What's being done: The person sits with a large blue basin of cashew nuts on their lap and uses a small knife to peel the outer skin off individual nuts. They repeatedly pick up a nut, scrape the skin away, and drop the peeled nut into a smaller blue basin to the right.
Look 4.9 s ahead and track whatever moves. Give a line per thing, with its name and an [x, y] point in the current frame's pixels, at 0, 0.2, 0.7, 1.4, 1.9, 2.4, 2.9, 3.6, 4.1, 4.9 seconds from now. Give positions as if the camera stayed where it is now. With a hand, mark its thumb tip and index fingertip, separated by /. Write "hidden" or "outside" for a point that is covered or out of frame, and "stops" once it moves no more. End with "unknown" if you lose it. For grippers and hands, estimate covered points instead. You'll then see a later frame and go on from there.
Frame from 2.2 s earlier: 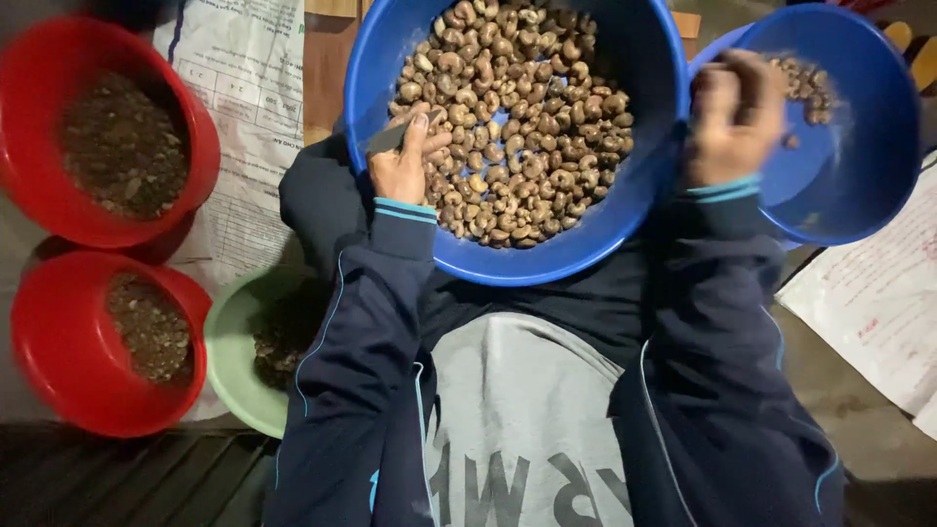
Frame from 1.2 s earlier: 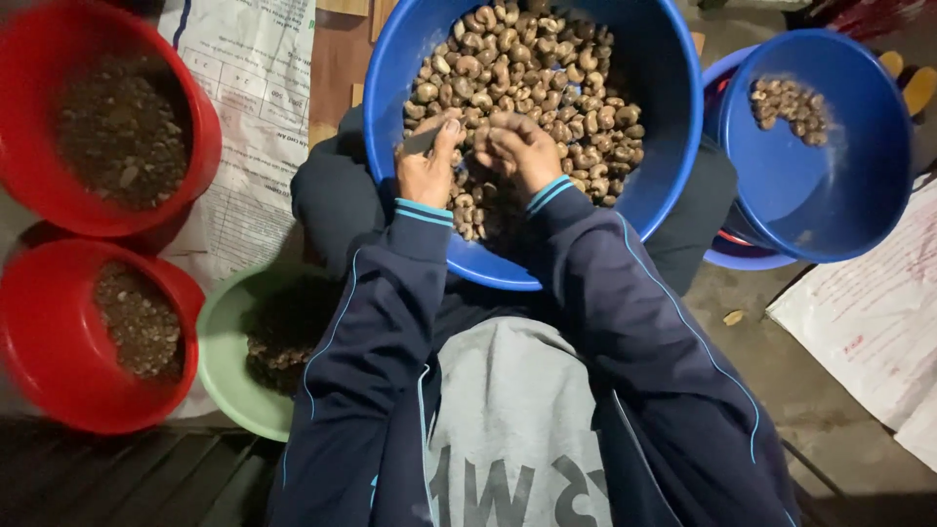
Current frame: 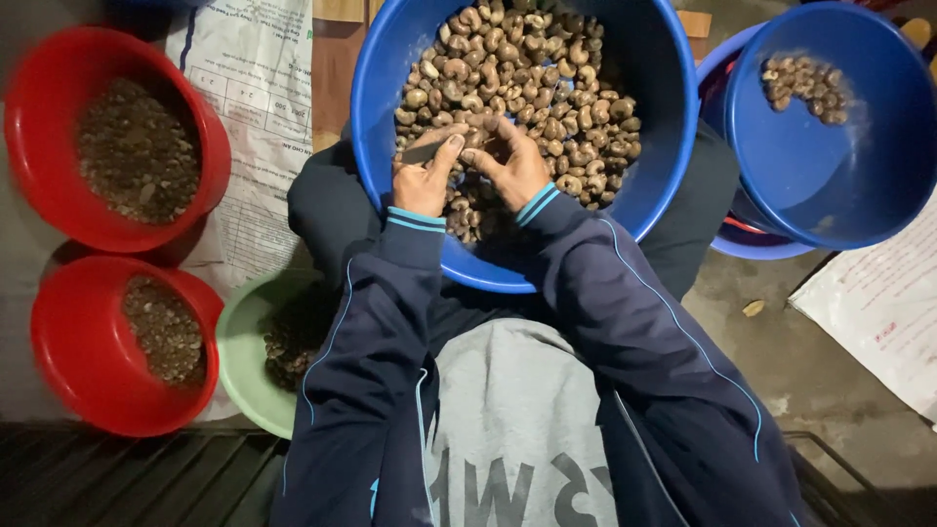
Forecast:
left hand: [459, 133]/[464, 127] [459, 132]/[463, 127] [462, 136]/[463, 128] [457, 138]/[461, 131] [457, 140]/[462, 129] [453, 136]/[460, 128] [459, 139]/[465, 130] [456, 138]/[464, 130] [450, 142]/[450, 136] [446, 144]/[447, 137]
right hand: [462, 154]/[470, 119] [463, 154]/[472, 121] [463, 151]/[478, 125] [461, 151]/[480, 135] [469, 144]/[483, 137] [470, 146]/[473, 132] [470, 146]/[470, 126] [471, 142]/[473, 119] [468, 147]/[465, 121] [464, 146]/[462, 119]

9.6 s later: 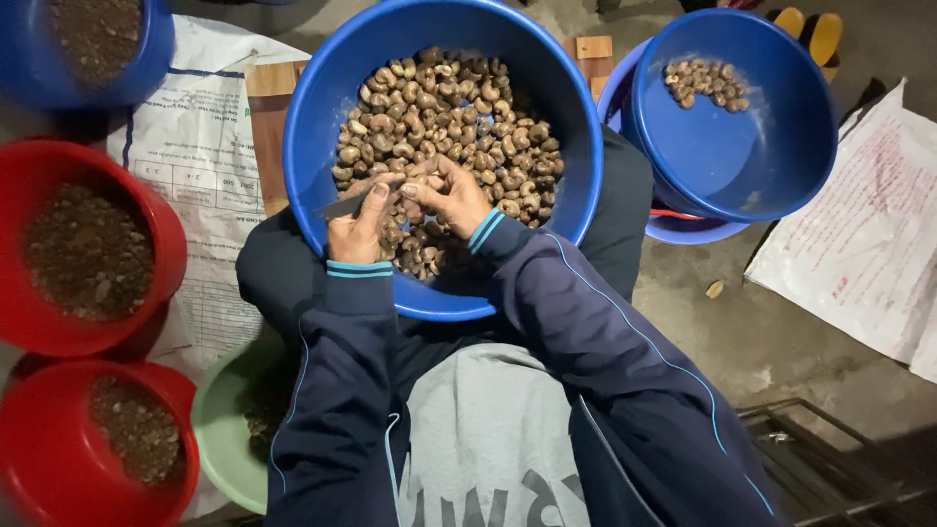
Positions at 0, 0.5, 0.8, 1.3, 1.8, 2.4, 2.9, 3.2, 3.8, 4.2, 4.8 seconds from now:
cashew nut: [413, 183] [412, 184] [410, 185] [414, 183] [416, 184] [416, 183] [605, 109] hidden hidden hidden hidden
left hand: [384, 187]/[388, 176] [387, 188]/[388, 179] [381, 187]/[384, 179] [385, 188]/[389, 179] [390, 189]/[395, 179] [391, 188]/[394, 178] [354, 187]/[360, 176] [358, 183]/[372, 187] [365, 187]/[374, 178] [367, 184]/[376, 174] [375, 186]/[378, 176]
right hand: [407, 187]/[413, 172] [408, 188]/[413, 174] [407, 190]/[410, 175] [409, 187]/[413, 173] [410, 187]/[414, 173] [409, 188]/[414, 173] [592, 113]/[607, 97] [710, 131]/[713, 138] [528, 122]/[531, 102] [418, 236]/[416, 214] [417, 216]/[419, 189]

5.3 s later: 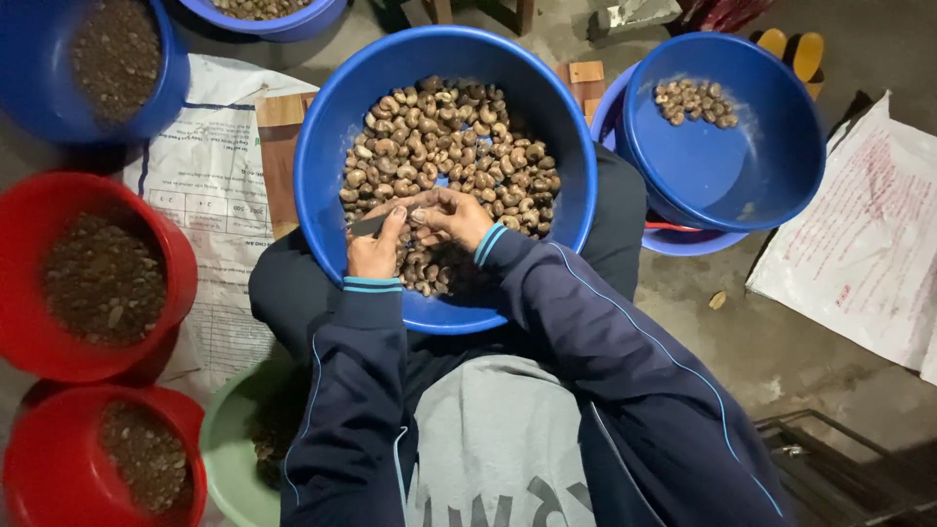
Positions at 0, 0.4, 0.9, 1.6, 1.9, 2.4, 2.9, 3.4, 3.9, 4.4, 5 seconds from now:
small peeling knife: [370, 225] [365, 226] [364, 225] [362, 224] [363, 226] [363, 225] [364, 225] [349, 228] [347, 231] [357, 226] [366, 224]
cashew nut: [417, 214] [416, 208] [417, 210] [417, 210] [418, 209] [419, 208] [421, 208] [533, 140] hidden hidden hidden
left hand: [404, 206]/[400, 204] [398, 210]/[402, 201] [393, 207]/[398, 198] [399, 199]/[401, 195] [398, 207]/[403, 198] [393, 205]/[399, 198] [393, 205]/[401, 197] [375, 209]/[380, 199] [371, 219]/[373, 210] [381, 213]/[384, 205] [388, 205]/[396, 198]
right hand: [418, 212]/[417, 197] [419, 207]/[418, 198] [421, 211]/[417, 196] [421, 211]/[417, 195] [419, 210]/[414, 194] [423, 210]/[416, 196] [423, 210]/[416, 192] [536, 146]/[540, 122] [703, 192]/[694, 193] [537, 151]/[536, 135] [456, 225]/[455, 209]

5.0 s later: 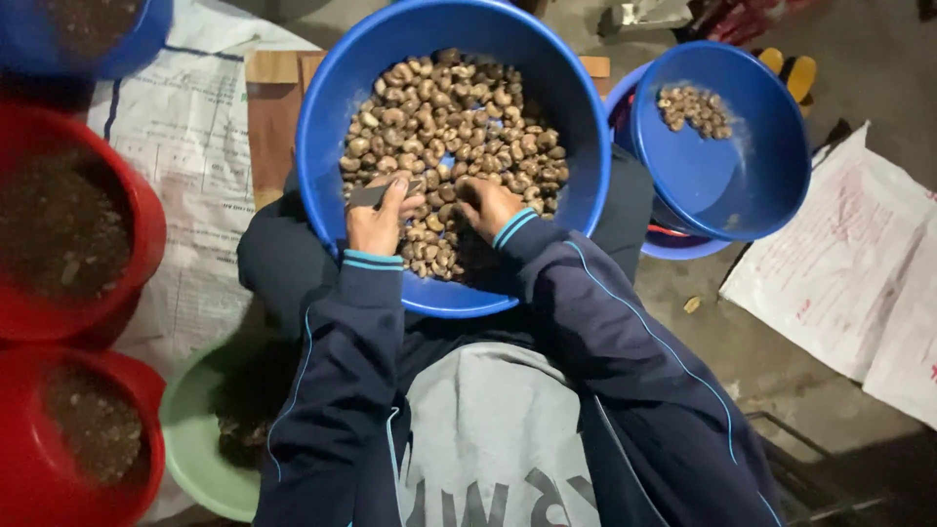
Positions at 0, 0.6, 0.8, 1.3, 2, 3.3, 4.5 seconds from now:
left hand: [400, 178]/[406, 172] [420, 181]/[412, 180] [421, 189]/[419, 186] [418, 186]/[418, 182] [413, 185]/[413, 179] [413, 189]/[415, 181] [405, 184]/[409, 174]
right hand: [460, 207]/[460, 191] [432, 196]/[426, 174] [432, 197]/[430, 176] [425, 201]/[428, 181] [430, 202]/[432, 183] [436, 194]/[433, 175] [431, 184]/[435, 196]

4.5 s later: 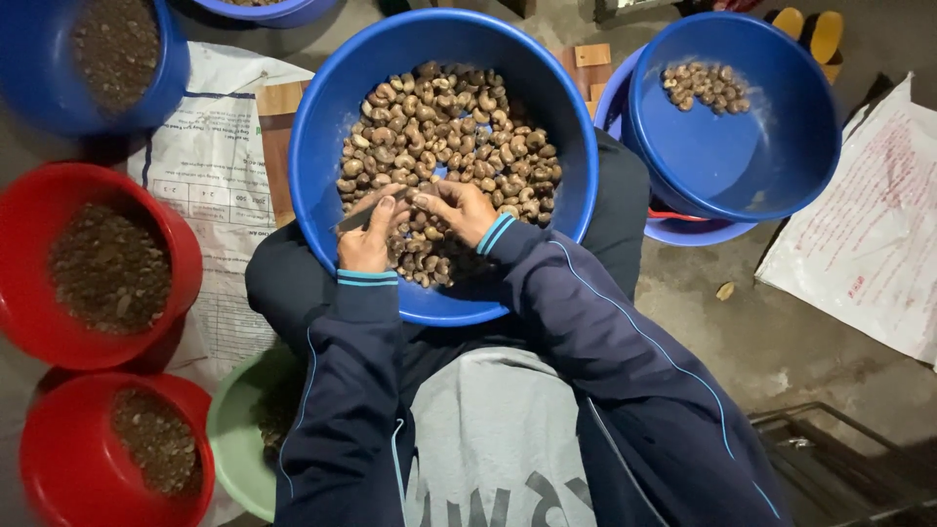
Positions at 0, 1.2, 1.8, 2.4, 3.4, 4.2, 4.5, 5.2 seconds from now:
cashew nut: [417, 193] [421, 194] [420, 196] [447, 174] hidden hidden hidden hidden
right hand: [417, 196]/[424, 206] [423, 200]/[414, 174] [423, 201]/[421, 179] [437, 192]/[438, 160] [657, 125]/[659, 88] [426, 220]/[418, 215] [429, 212]/[433, 204] [420, 198]/[413, 180]

